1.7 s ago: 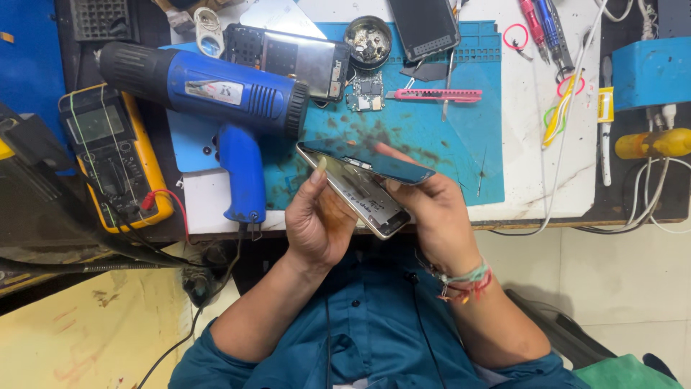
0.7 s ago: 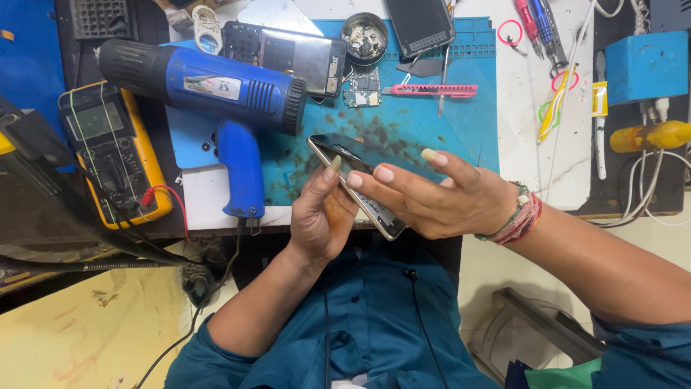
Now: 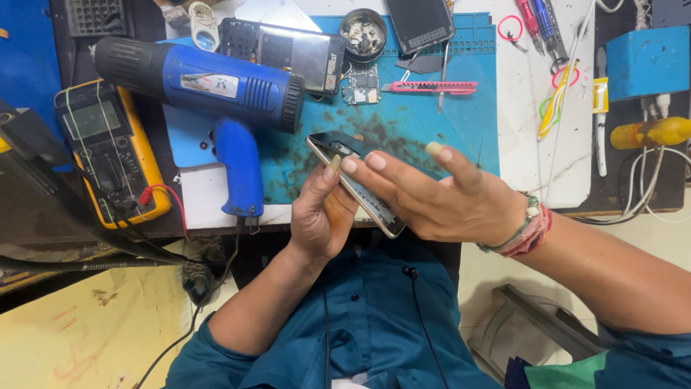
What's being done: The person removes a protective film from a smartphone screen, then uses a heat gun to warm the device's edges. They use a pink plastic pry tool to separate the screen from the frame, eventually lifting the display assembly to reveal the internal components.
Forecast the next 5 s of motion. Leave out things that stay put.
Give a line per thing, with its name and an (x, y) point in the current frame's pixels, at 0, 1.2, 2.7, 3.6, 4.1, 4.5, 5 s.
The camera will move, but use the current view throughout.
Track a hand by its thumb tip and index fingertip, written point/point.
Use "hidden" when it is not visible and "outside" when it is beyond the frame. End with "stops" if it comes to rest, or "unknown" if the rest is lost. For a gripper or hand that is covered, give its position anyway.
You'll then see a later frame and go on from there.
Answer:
gold-framed smartphone with loose screen: (356, 182) (360, 186) (353, 179) (379, 194) (370, 201) (360, 260) (331, 280)
left hand: (328, 168)/(354, 140) (339, 177)/(361, 148) (335, 184)/(353, 141) (364, 223)/(355, 144) (362, 236)/(353, 148) (353, 298)/(349, 218) (331, 324)/(329, 246)
right hand: (388, 186)/(359, 158) (371, 177)/(361, 150) (380, 205)/(379, 190) (403, 236)/(410, 193) (389, 257)/(398, 198) (382, 302)/(385, 250) (386, 230)/(360, 202)

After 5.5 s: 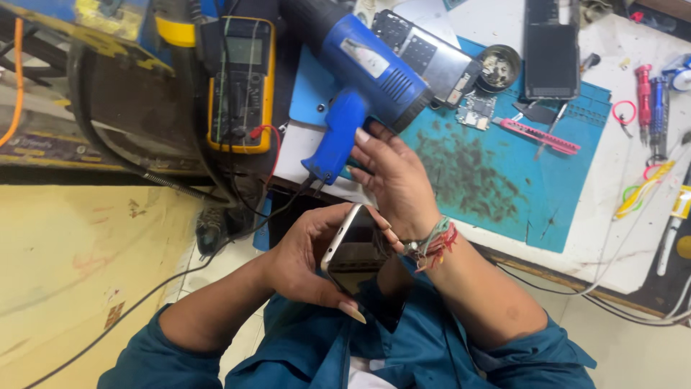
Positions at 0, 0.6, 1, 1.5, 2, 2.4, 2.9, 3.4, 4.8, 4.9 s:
gold-framed smartphone with loose screen: (356, 255) (307, 249) (296, 221) (303, 222) (296, 228) (303, 222) (310, 222) (296, 231) (488, 184) (482, 182)
blue heat gun: (364, 63) (468, 109) (506, 179) (498, 187) (498, 196) (501, 198) (532, 180) (443, 97) (345, 59) (345, 59)
left hand: (349, 313)/(387, 227) (288, 294)/(329, 210) (276, 264)/(318, 196) (285, 258)/(329, 193) (292, 250)/(333, 192) (298, 240)/(330, 191) (290, 229)/(336, 178) (268, 239)/(314, 174) (459, 215)/(459, 123) (454, 214)/(466, 127)
right hand: (366, 137)/(357, 124) (424, 193)/(414, 148) (463, 247)/(459, 220) (461, 253)/(457, 220) (462, 262)/(460, 224) (459, 263)/(457, 223) (471, 253)/(473, 200) (401, 178)/(401, 135) (575, 196)/(548, 169) (569, 193)/(541, 167)

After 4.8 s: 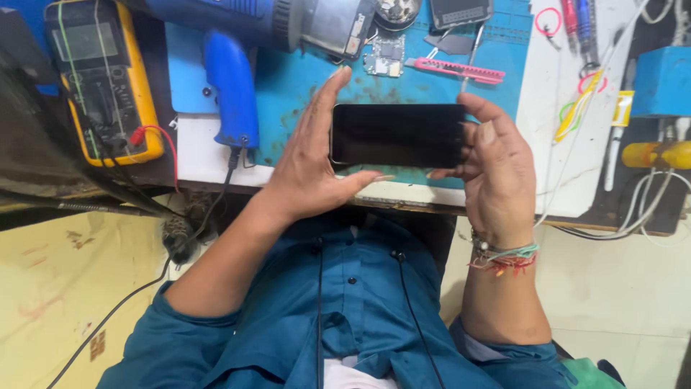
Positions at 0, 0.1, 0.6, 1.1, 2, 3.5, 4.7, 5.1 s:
gold-framed smartphone with loose screen: (397, 136) (391, 135) (391, 133) (392, 132) (386, 135) (362, 140) (401, 132) (400, 132)
left hand: (378, 176)/(340, 74) (375, 175)/(353, 76) (364, 170)/(368, 77) (365, 166)/(374, 96) (364, 167)/(373, 104) (362, 169)/(359, 89) (379, 168)/(390, 87) (378, 169)/(391, 88)
right hand: (486, 129)/(463, 101) (478, 127)/(455, 100) (483, 128)/(453, 104) (391, 161)/(393, 146) (396, 165)/(390, 155) (375, 171)/(365, 118) (398, 174)/(426, 112) (396, 175)/(423, 111)

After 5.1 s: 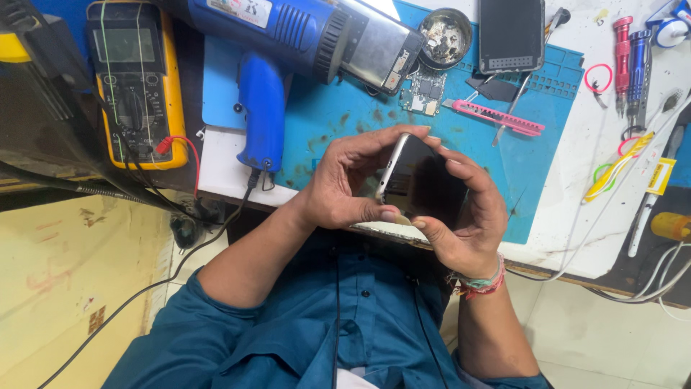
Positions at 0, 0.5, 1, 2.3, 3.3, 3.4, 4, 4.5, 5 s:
gold-framed smartphone with loose screen: (421, 182) (422, 181) (422, 182) (419, 180) (422, 187) (422, 187) (423, 191) (420, 193) (394, 196)
pink utility knife: (496, 117) (496, 117) (496, 117) (496, 117) (496, 117) (496, 117) (496, 117) (496, 117) (473, 108)
left hand: (395, 222)/(418, 134) (397, 221)/(415, 130) (400, 219)/(412, 130) (397, 211)/(404, 127) (397, 224)/(410, 140) (396, 225)/(411, 139) (395, 232)/(412, 145) (400, 234)/(414, 148) (390, 244)/(392, 156)
right hand: (411, 221)/(448, 162) (412, 219)/(446, 159) (415, 223)/(445, 168) (410, 225)/(450, 157) (414, 233)/(466, 154) (409, 234)/(463, 156) (415, 233)/(457, 166) (423, 235)/(455, 168) (489, 116)/(484, 104)

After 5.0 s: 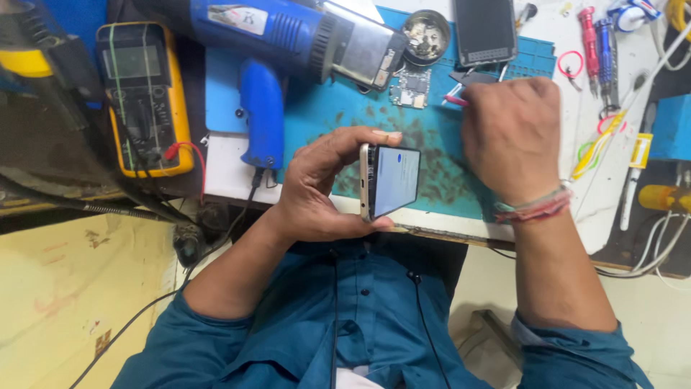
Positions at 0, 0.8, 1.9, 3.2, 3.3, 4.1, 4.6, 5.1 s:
gold-framed smartphone with loose screen: (389, 180) (392, 180) (379, 173) (397, 200) (398, 200) (397, 198) (397, 197) (384, 159)
pink utility knife: (458, 100) (467, 240) (469, 270) (593, 88) stops
left hand: (388, 227)/(384, 142) (404, 231)/(385, 163) (392, 221)/(369, 151) (395, 246)/(400, 156) (395, 244)/(401, 158) (396, 243)/(402, 155) (396, 237)/(401, 150) (408, 190)/(376, 108)
right hand: (473, 107)/(468, 96) (428, 223)/(436, 202) (427, 262)/(426, 254) (397, 234)/(413, 160) (397, 233)/(413, 160) (398, 232)/(414, 158) (399, 230)/(414, 156) (537, 120)/(553, 97)

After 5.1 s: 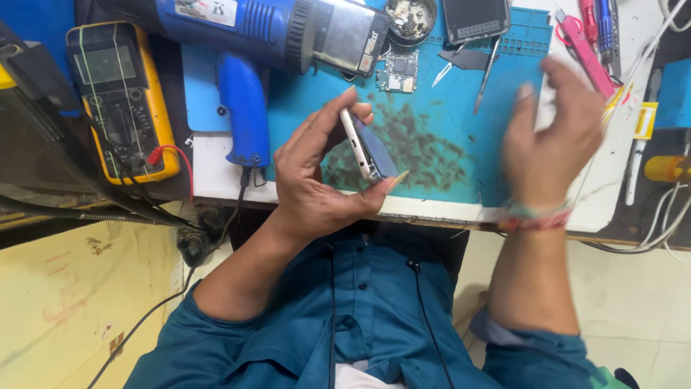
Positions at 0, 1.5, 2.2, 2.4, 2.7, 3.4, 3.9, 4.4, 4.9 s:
gold-framed smartphone with loose screen: (367, 148) (354, 123) (358, 124) (358, 124) (370, 133) (366, 134) (353, 134) (367, 134) (346, 124)
pink utility knife: (586, 56) (472, 193) (432, 210) (435, 215) (443, 233) (432, 219) (463, 228) (412, 187) (484, 168)
left hand: (395, 179)/(354, 95) (391, 154)/(319, 100) (391, 162)/(327, 115) (393, 161)/(316, 121) (407, 176)/(330, 141) (402, 173)/(323, 141) (391, 173)/(305, 129) (357, 132)/(318, 83) (325, 122)/(287, 74)
right hand: (531, 95)/(546, 68) (468, 202)/(481, 185) (435, 215)/(439, 194) (440, 223)/(439, 203) (464, 250)/(453, 228) (436, 224)/(435, 206) (475, 245)/(473, 221) (420, 200)/(426, 183) (479, 176)/(492, 160)

